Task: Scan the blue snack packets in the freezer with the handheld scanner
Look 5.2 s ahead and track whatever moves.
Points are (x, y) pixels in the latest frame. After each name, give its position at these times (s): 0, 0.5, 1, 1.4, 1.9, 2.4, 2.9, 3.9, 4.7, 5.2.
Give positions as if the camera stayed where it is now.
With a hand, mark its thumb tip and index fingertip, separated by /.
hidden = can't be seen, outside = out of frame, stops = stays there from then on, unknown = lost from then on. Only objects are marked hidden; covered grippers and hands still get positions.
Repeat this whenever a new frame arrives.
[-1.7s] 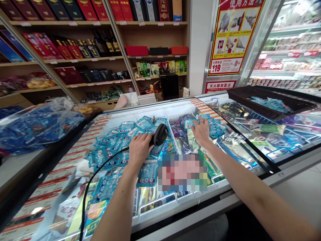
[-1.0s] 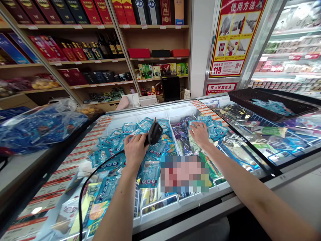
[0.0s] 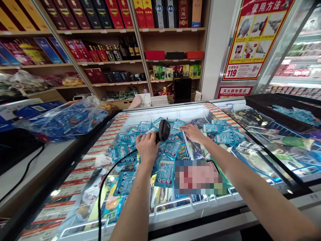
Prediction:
black handheld barcode scanner: (163, 131) (174, 137) (180, 141) (183, 142) (186, 144) (187, 144) (187, 144) (175, 134) (164, 136) (169, 138)
blue snack packet: (178, 125) (192, 131) (202, 132) (203, 132) (203, 132) (203, 133) (203, 133) (211, 130) (215, 129) (215, 129)
blue snack packet: hidden hidden hidden hidden hidden hidden hidden hidden (183, 146) (194, 142)
left hand: (159, 138)/(158, 132) (169, 144)/(169, 136) (174, 147)/(176, 139) (176, 149)/(179, 140) (179, 151)/(182, 142) (181, 150)/(183, 142) (179, 150)/(182, 141) (169, 142)/(169, 135) (159, 143)/(160, 136) (162, 146)/(164, 138)
right hand: (187, 133)/(180, 129) (192, 132)/(191, 126) (204, 135)/(203, 126) (207, 135)/(207, 128) (207, 134)/(208, 128) (207, 134)/(207, 127) (207, 134)/(207, 128) (209, 135)/(207, 133) (188, 154)/(180, 149) (195, 142)/(197, 134)

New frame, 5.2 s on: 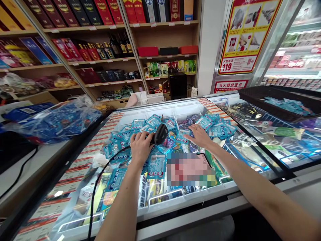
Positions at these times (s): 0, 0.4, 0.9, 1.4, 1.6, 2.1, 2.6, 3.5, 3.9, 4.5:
black handheld barcode scanner: (160, 135) (163, 135) (168, 138) (172, 141) (173, 141) (173, 141) (170, 139) (154, 132) stops
blue snack packet: (184, 137) (189, 129) (188, 131) (188, 127) (188, 126) (187, 128) (193, 125) (199, 124) (199, 128) hidden
blue snack packet: hidden hidden hidden hidden hidden hidden hidden (167, 126) (167, 126) (182, 130)
left hand: (153, 142)/(155, 134) (156, 143)/(158, 134) (161, 146)/(163, 136) (165, 148)/(166, 138) (167, 149)/(167, 139) (167, 148)/(168, 139) (163, 145)/(164, 137) (149, 141)/(148, 134) stops
right hand: (186, 137)/(188, 130) (191, 134)/(193, 121) (195, 128)/(192, 124) (195, 128)/(192, 123) (195, 129)/(191, 123) (195, 129)/(191, 124) (196, 127)/(196, 122) (195, 129)/(193, 124) (176, 136)/(171, 126) (184, 134)/(184, 132)

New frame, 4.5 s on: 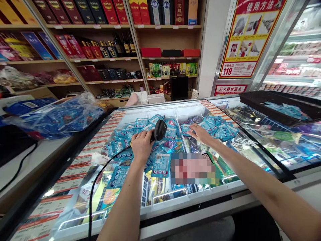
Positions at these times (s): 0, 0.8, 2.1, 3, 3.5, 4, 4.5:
black handheld barcode scanner: (160, 131) (169, 136) (174, 139) (175, 139) (167, 133) (162, 131) (162, 132)
blue snack packet: (187, 129) (190, 128) (190, 126) (191, 127) (198, 124) (202, 123) (199, 125)
left hand: (155, 139)/(154, 131) (162, 143)/(163, 135) (167, 146)/(169, 138) (166, 145)/(169, 137) (160, 141)/(161, 133) (157, 140)/(157, 132) (157, 140)/(157, 133)
right hand: (188, 134)/(188, 131) (193, 130)/(194, 125) (196, 129)/(196, 122) (197, 128)/(196, 121) (202, 127)/(202, 120) (196, 128)/(195, 130) (187, 141)/(180, 134)

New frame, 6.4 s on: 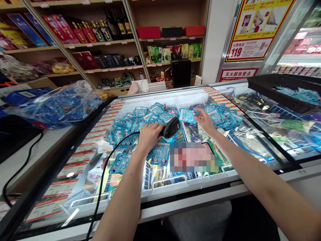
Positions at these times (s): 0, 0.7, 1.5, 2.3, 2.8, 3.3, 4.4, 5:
black handheld barcode scanner: (171, 128) (171, 128) (164, 122) (150, 119) (151, 118) (153, 120) (170, 126) (172, 127)
blue snack packet: (188, 116) (188, 116) (195, 114) (195, 114) hidden hidden hidden hidden
blue snack packet: hidden hidden hidden (167, 116) (170, 118) (178, 119) (189, 112) (189, 111)
left hand: (163, 134)/(165, 126) (163, 135)/(166, 127) (158, 131)/(158, 123) (146, 128)/(145, 121) (146, 129)/(145, 121) (149, 129)/(147, 121) (163, 133)/(164, 125) (164, 135)/(166, 126)
right hand: (195, 117)/(194, 111) (195, 118)/(193, 111) (201, 115)/(201, 108) (182, 128)/(176, 121) (179, 129)/(175, 126) (179, 122)/(181, 114) (193, 114)/(196, 111) (193, 115)/(196, 110)

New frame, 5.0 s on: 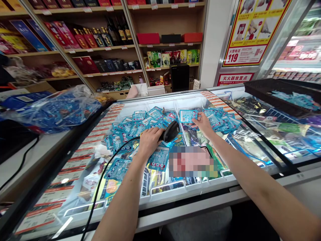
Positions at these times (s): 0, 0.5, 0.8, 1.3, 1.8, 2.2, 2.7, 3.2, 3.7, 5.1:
black handheld barcode scanner: (171, 132) (171, 132) (164, 128) (157, 125) (151, 123) (150, 124) (150, 124) (150, 124) (149, 124) (163, 130)
smartphone with pink screen: (191, 161) (191, 161) (191, 161) (191, 161) (191, 161) (191, 161) (192, 165) (189, 177) (191, 182) (191, 182)
blue snack packet: (188, 116) (188, 116) (189, 115) (192, 118) (195, 117) (194, 117) (194, 117) (194, 117) (194, 117) hidden
blue snack packet: hidden hidden hidden hidden hidden hidden hidden (165, 121) (165, 123) (176, 120)
left hand: (163, 139)/(165, 131) (163, 139)/(165, 130) (158, 137)/(158, 127) (152, 134)/(151, 126) (147, 133)/(145, 125) (146, 133)/(144, 125) (145, 133)/(144, 125) (145, 133)/(144, 126) (145, 133)/(144, 125) (155, 139)/(156, 129)
right hand: (192, 119)/(195, 114) (192, 119)/(195, 114) (193, 118)/(197, 110) (196, 118)/(197, 113) (189, 124)/(189, 123) (176, 131)/(172, 126) (170, 141)/(168, 125) (168, 169)/(159, 143) (162, 134)/(160, 121) (180, 121)/(184, 118)

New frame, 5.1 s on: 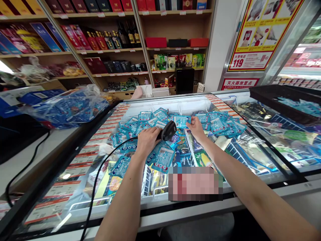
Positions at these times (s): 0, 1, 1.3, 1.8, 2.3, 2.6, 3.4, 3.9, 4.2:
black handheld barcode scanner: (169, 131) (170, 132) (170, 132) (161, 127) (159, 127) (160, 130) (162, 131) stops
blue snack packet: (182, 122) (184, 120) (185, 120) (190, 122) (191, 123) (191, 123) hidden hidden hidden
blue snack packet: hidden hidden hidden hidden hidden (171, 143) (177, 129) (179, 124) (181, 124)
left hand: (161, 139)/(162, 130) (163, 139)/(163, 131) (163, 139)/(163, 131) (155, 136)/(155, 128) (154, 136)/(153, 128) (154, 139)/(155, 130) (155, 139)/(155, 131) stops
right hand: (186, 123)/(190, 120) (189, 121)/(194, 119) (189, 122)/(193, 118) (190, 123)/(191, 120) (170, 150)/(175, 147) (170, 164)/(171, 150) (183, 128)/(182, 121) (182, 130)/(185, 120) (187, 125)/(187, 119)

